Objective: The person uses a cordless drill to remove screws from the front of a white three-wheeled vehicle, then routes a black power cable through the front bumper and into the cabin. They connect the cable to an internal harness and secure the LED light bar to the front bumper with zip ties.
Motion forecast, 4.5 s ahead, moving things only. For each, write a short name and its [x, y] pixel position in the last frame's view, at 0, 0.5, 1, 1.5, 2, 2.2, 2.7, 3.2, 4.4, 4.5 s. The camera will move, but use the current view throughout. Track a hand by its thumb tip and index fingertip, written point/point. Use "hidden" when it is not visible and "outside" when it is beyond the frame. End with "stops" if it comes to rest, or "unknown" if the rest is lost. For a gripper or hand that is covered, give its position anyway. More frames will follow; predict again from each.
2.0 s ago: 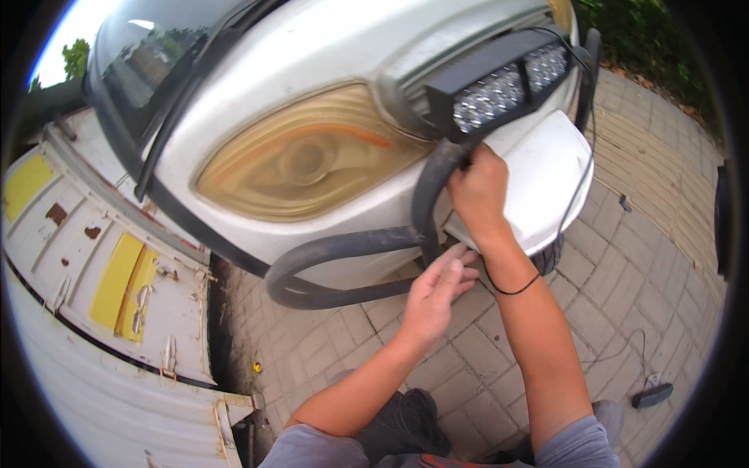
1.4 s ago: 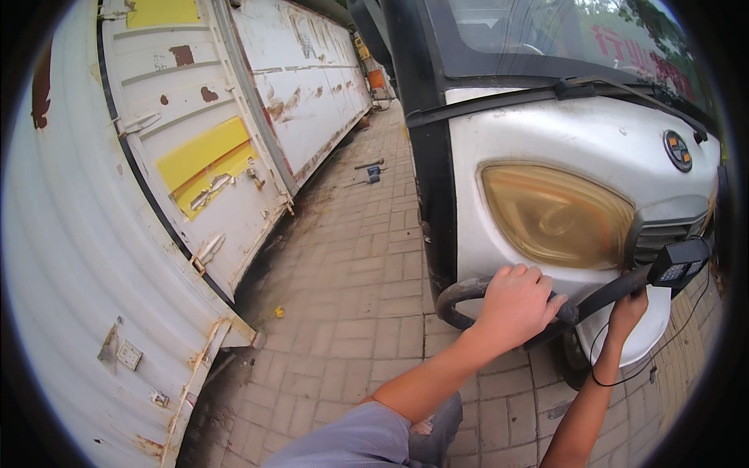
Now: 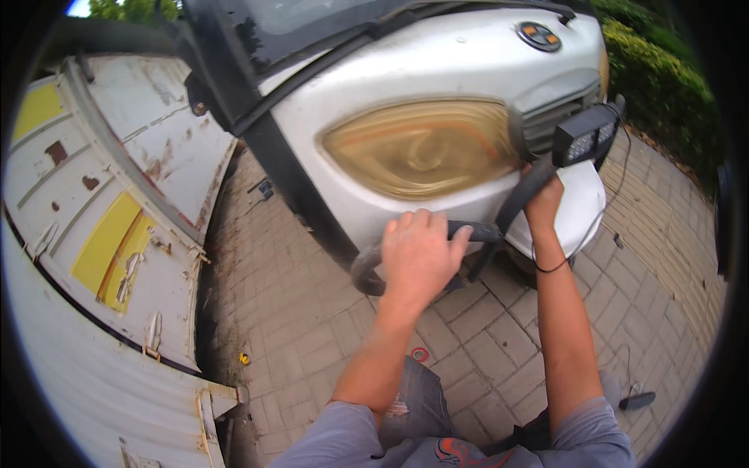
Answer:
black power cable: [579, 246] [587, 249] [600, 251] [586, 238] [566, 228] [577, 252] [586, 240] [587, 224] [606, 243] [609, 243]
left hand: [462, 232]/[440, 223] [463, 232]/[442, 223] [467, 231]/[444, 227] [463, 230]/[442, 220] [457, 233]/[438, 219] [456, 235]/[436, 221] [459, 236]/[440, 221] [457, 236]/[439, 221] [464, 272]/[444, 233] [465, 273]/[445, 232]
right hand: [527, 167]/[530, 170] [533, 177]/[535, 171] [540, 173]/[541, 169] [533, 167]/[535, 167] [531, 175]/[530, 173] [533, 184]/[532, 184] [534, 177]/[531, 180] [535, 174]/[532, 176] [546, 186]/[544, 185] [551, 192]/[550, 193]

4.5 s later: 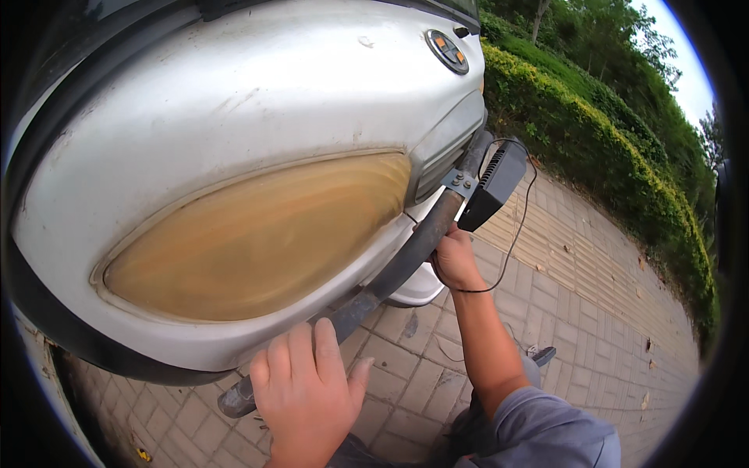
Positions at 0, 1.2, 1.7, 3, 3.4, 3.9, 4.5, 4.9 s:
black power cable: [501, 274] [609, 164] [488, 124] [543, 42] [523, 75] [514, 104] [494, 278] [442, 307]
left hand: [360, 365]/[322, 328] [447, 178]/[419, 166] [417, 239]/[394, 229] [409, 241]/[402, 223] [406, 237]/[411, 208] [407, 233]/[414, 212] [487, 309]/[485, 308] [453, 367]/[451, 367]
right hand: [424, 227]/[422, 227] [621, 141]/[614, 133] [513, 125]/[512, 118] [590, 31]/[585, 46] [565, 46]/[556, 55] [544, 73]/[540, 73] [524, 327]/[512, 315] [451, 314]/[450, 321]

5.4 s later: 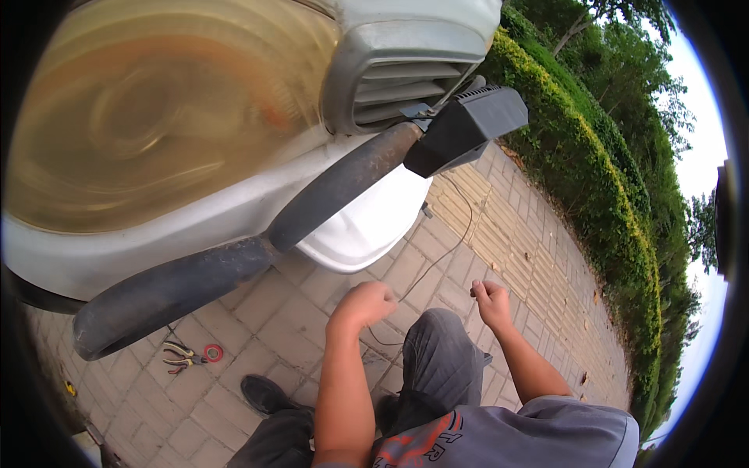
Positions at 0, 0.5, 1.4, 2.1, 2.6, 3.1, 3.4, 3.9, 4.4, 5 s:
black power cable: [421, 276] [401, 237] [403, 239] [389, 210] [383, 189] [383, 188] [382, 188] [382, 183] [408, 275] [410, 265]
left hand: [388, 307]/[383, 306] [369, 207]/[372, 214] [363, 188]/[367, 208] [349, 179]/[357, 168] [345, 166]/[354, 159] [343, 165]/[357, 161] [343, 164]/[358, 160] [346, 163]/[361, 156] [346, 163]/[357, 158] [348, 162]/[364, 160]
right hand: [475, 287]/[472, 294] [410, 250]/[401, 248] [410, 252]/[407, 256] [392, 223]/[388, 229] [381, 202]/[377, 211] [379, 199]/[375, 207] [379, 200]/[375, 206] [380, 192]/[378, 195] [382, 190]/[374, 206] [376, 181]/[373, 201]

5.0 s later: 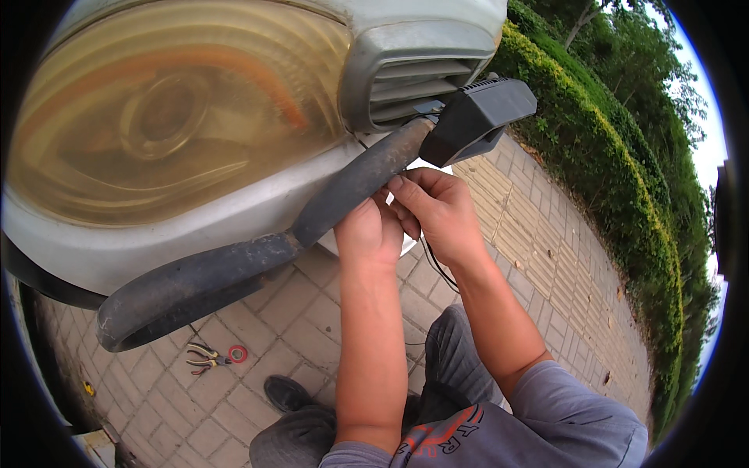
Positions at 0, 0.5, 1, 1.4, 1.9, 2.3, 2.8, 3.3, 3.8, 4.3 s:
black power cable: [431, 260] [429, 253] [400, 177] [414, 248] [410, 256] [421, 251] [398, 264] [403, 265] [397, 260] [403, 249]
left hand: [368, 162]/[382, 160] [369, 161]/[383, 150] [367, 157]/[381, 146] [366, 155]/[385, 147] [365, 180]/[369, 169] [398, 217]/[401, 223] [383, 207]/[391, 209] [388, 211]/[397, 215] [383, 203]/[392, 207] [389, 204]/[398, 205]
right hand: [395, 179]/[393, 199] [388, 174]/[383, 177] [397, 182]/[394, 185] [391, 184]/[387, 183] [379, 160]/[376, 155] [379, 162]/[370, 157] [377, 174]/[369, 177] [376, 160]/[368, 165] [384, 163]/[372, 164] [379, 160]/[371, 167]

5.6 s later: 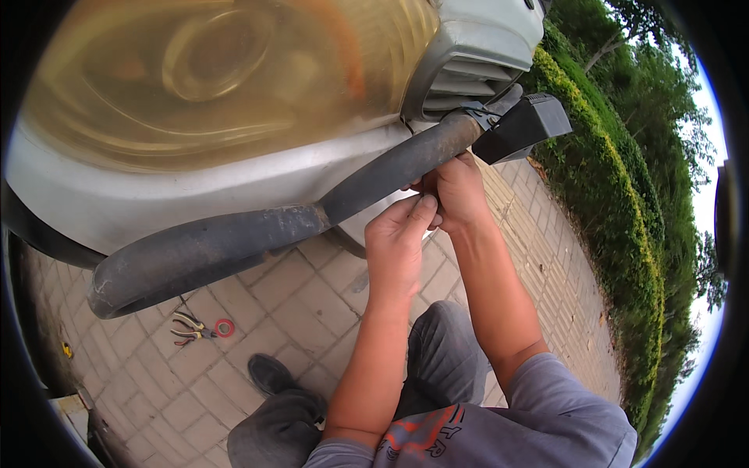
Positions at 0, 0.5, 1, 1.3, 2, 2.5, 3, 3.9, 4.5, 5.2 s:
black power cable: [424, 193] [428, 185] [419, 181] [422, 182] [417, 203] [416, 183] [404, 186] [401, 132] [432, 185] [403, 130]
left hand: [429, 199]/[436, 201] [428, 196]/[426, 187] [419, 189]/[420, 184] [417, 187]/[417, 181] [412, 185]/[418, 181] [415, 190]/[425, 194] [398, 185]/[408, 185] [382, 190]/[390, 173] [389, 186]/[404, 167] [378, 181]/[392, 171]
right hand: [422, 153]/[411, 154] [414, 133]/[404, 140] [411, 143]/[406, 142] [413, 144]/[410, 141] [409, 155]/[405, 161] [420, 156]/[412, 154] [406, 138]/[409, 149] [403, 140]/[400, 152] [404, 167]/[407, 158] [406, 156]/[403, 158]

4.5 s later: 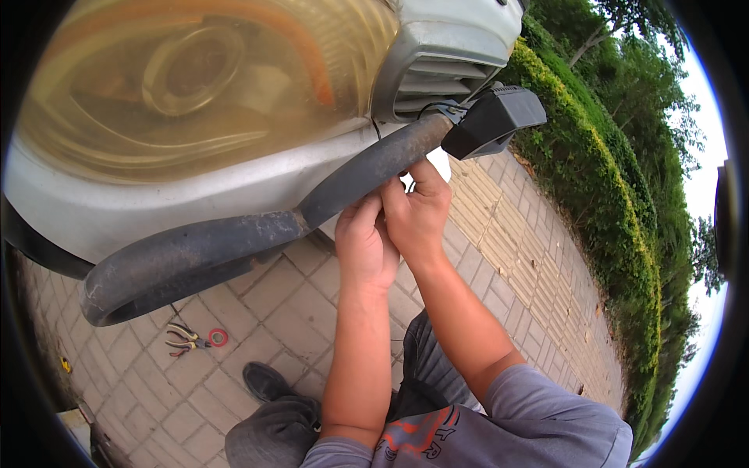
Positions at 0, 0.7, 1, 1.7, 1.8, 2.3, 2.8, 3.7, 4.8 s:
black power cable: [410, 186] [379, 133] [425, 107] [403, 177] [408, 177] [379, 133] [396, 180] [376, 134] [379, 136]
left hand: [367, 190]/[382, 169] [355, 186]/[369, 174] [354, 188]/[371, 169] [359, 184]/[366, 164] [356, 184]/[363, 163] [348, 185]/[355, 166] [348, 186]/[357, 167] [340, 186]/[347, 170] [346, 190]/[352, 178]
right hand: [381, 169]/[384, 161] [383, 159]/[381, 161] [373, 144]/[374, 142] [383, 165]/[391, 161] [389, 165]/[397, 160] [379, 169]/[388, 161] [375, 166]/[385, 161] [376, 153]/[382, 147] [399, 162]/[404, 154]

